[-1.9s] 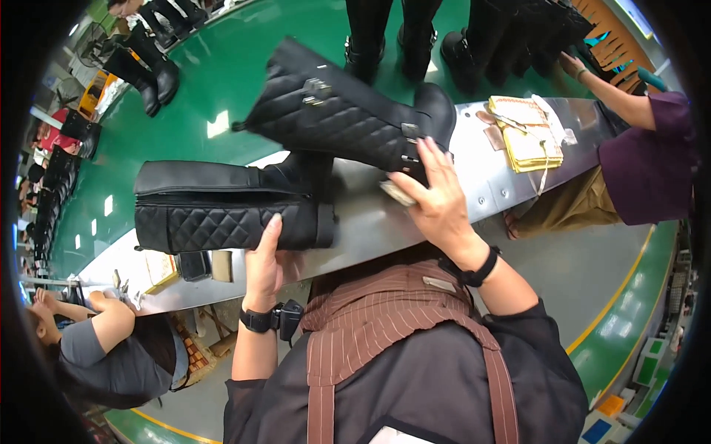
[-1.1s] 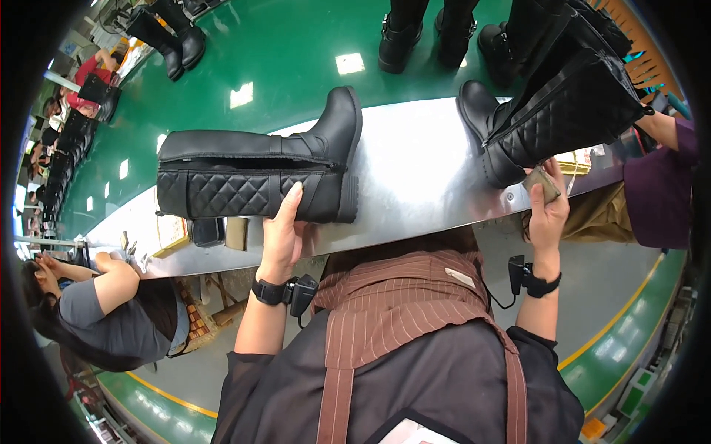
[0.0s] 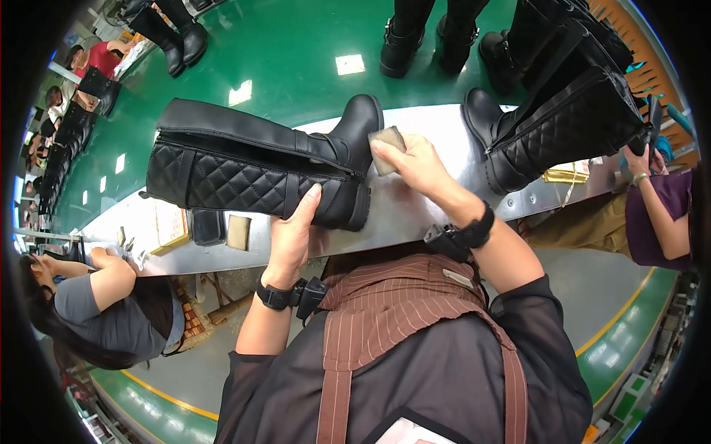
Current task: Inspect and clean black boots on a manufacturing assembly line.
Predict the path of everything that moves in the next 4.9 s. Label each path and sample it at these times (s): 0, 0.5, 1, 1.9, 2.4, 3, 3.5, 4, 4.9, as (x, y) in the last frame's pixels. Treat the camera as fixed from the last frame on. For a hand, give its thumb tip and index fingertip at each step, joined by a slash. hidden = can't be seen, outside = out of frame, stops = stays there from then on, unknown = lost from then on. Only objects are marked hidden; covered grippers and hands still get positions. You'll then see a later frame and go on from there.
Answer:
black quilted tall boot: (264, 169) (267, 166) (270, 169) (285, 115) (246, 123) (268, 185) (295, 197) (305, 200) (294, 187)
tan cleaning block: (387, 150) (392, 183) (506, 184) hidden hidden hidden hidden hidden hidden
left hand: (314, 189)/(312, 174) (313, 193)/(309, 176) (308, 195)/(314, 182) (342, 183)/(301, 155) (267, 155)/(233, 113) (308, 288)/(296, 263) (299, 326)/(333, 311) (314, 322)/(341, 315) (317, 317)/(312, 297)
right hand: (373, 140)/(376, 147) (383, 160)/(382, 172) (495, 200)/(484, 196) (581, 175)/(588, 168) (389, 179)/(381, 132) (363, 233)/(351, 211) (351, 227)/(326, 149) (363, 236)/(334, 146) (358, 243)/(333, 150)

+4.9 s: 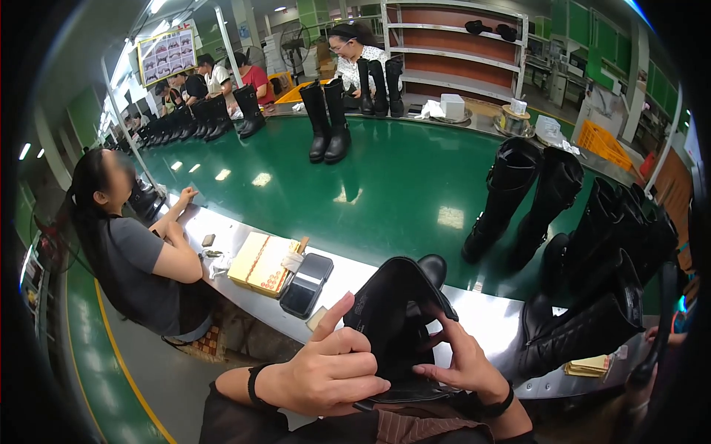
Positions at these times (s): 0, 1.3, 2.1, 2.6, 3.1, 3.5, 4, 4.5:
black quilted tall boot: (400, 322) (409, 340) (404, 311) (421, 273) (416, 269) (415, 268) (417, 273) (419, 273)
left hand: (376, 397)/(383, 385) (349, 403)/(363, 393) (372, 396)/(378, 363) (407, 342)/(394, 309) (417, 322)/(400, 295) (415, 311)/(398, 294) (410, 337)/(403, 307) (408, 330)/(403, 304)
right hand: (413, 371)/(430, 309) (409, 375)/(435, 301) (396, 351)/(404, 308) (431, 324)/(430, 308) (420, 333)/(427, 328) (416, 331)/(418, 341) (418, 332)/(416, 343) (469, 302)/(455, 323)

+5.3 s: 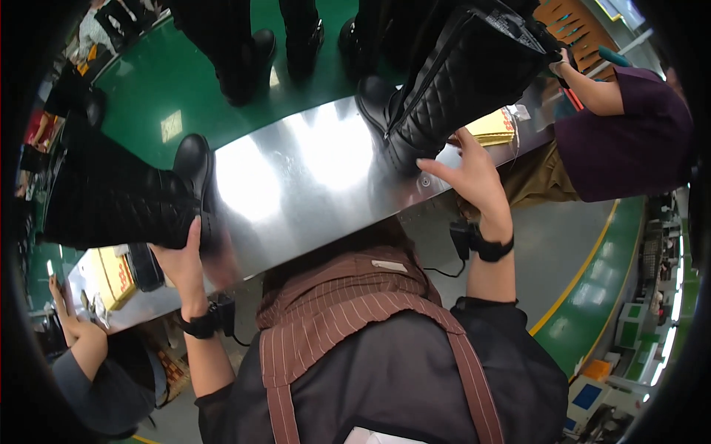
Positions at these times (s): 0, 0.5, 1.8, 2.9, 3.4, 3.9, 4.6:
black quilted tall boot: (133, 194) (117, 193) stops
black quilted tall boot: (455, 89) (409, 81) (348, 78) (306, 66) (260, 37) (239, 60) (235, 70)
left hand: (194, 219)/(154, 214) (292, 207)/(284, 190) (332, 167)/(334, 194) (267, 104)/(262, 171) (278, 79)/(275, 144) (286, 84)/(282, 151) (301, 88)/(283, 149)
right hand: (421, 163)/(443, 130) (377, 137)/(376, 120) (347, 179)/(341, 147) (326, 176)/(323, 143) (369, 87)/outside (283, 53)/(260, 34) (308, 56)/(294, 57)

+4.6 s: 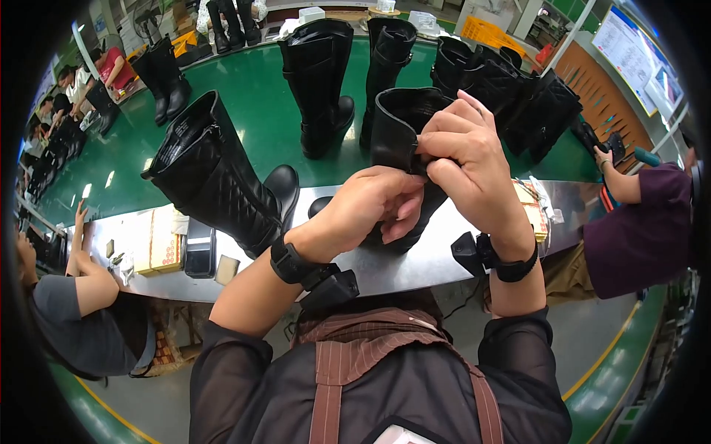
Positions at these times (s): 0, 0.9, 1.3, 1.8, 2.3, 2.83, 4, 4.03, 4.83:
black quilted tall boot: (409, 161) (420, 167) (428, 170) (456, 187) (454, 204) (459, 208) (465, 194) (466, 192) (420, 184)
left hand: (416, 175)/(395, 211) (417, 154)/(395, 203) (360, 194)/(352, 222) (385, 201)/(364, 168) (338, 148)/(324, 124) (349, 156)/(343, 146) (400, 207)/(373, 155) (403, 203)/(374, 156) (335, 184)/(350, 180)
right hand: (431, 158)/(418, 152) (398, 252)/(397, 214) (409, 216)/(402, 201) (428, 214)/(425, 196) (430, 245)/(431, 216) (437, 247)/(435, 226) (446, 226)/(440, 206) (445, 226)/(440, 204) (458, 212)/(436, 212)

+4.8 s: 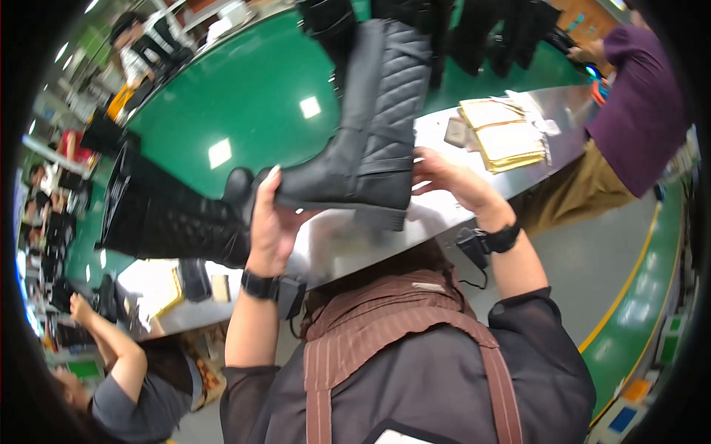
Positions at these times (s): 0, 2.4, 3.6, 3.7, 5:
black quilted tall boot: (178, 216) (178, 216) (185, 256) (186, 251) (206, 281)
black quilted tall boot: (367, 139) (301, 109) (393, 109) (402, 108) (368, 153)
tan cleaning block: (455, 132) (455, 132) hidden hidden (323, 243)
left hand: (275, 172)/(294, 160) (269, 180)/(322, 162) (259, 251)/(248, 241) (257, 252)/(245, 240) (279, 306)/(268, 290)
right hand: (419, 156)/(399, 162) (323, 192)/(330, 133) (374, 205)/(379, 182) (374, 203)/(382, 180) (327, 243)/(336, 230)

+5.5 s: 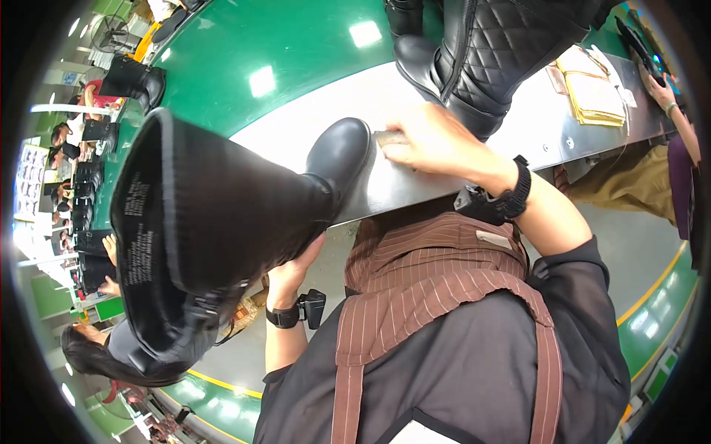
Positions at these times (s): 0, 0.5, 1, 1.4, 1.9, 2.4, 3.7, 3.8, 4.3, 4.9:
black quilted tall boot: (244, 216) (357, 285) (371, 282) (371, 282) (373, 280) (378, 281) (237, 214) (205, 143) (268, 86) (274, 73)
black quilted tall boot: (494, 55) (494, 55) (494, 55) (494, 55) (494, 55) (494, 55) (494, 55) (494, 55) (469, 6) (394, 28)
tan cleaning block: (393, 141) (383, 168) (408, 162) (402, 185) (403, 174) (405, 175) (550, 114) (542, 109) stops
left hand: (321, 241)/(309, 223) (306, 233)/(306, 205) (324, 242)/(315, 204) (326, 243)/(317, 205) (331, 246)/(319, 205) (337, 249)/(321, 207) (322, 207)/(303, 180) (328, 176)/(307, 155) (357, 151)/(326, 124) (422, 168)/(264, 110)
right hand: (367, 141)/(379, 127) (369, 166)/(379, 156) (389, 165)/(398, 145) (389, 182)/(402, 166) (387, 171)/(403, 160) (394, 173)/(412, 164) (537, 112)/(549, 114) (536, 106)/(549, 95) (447, 141)/(453, 106) (424, 188)/(428, 110)

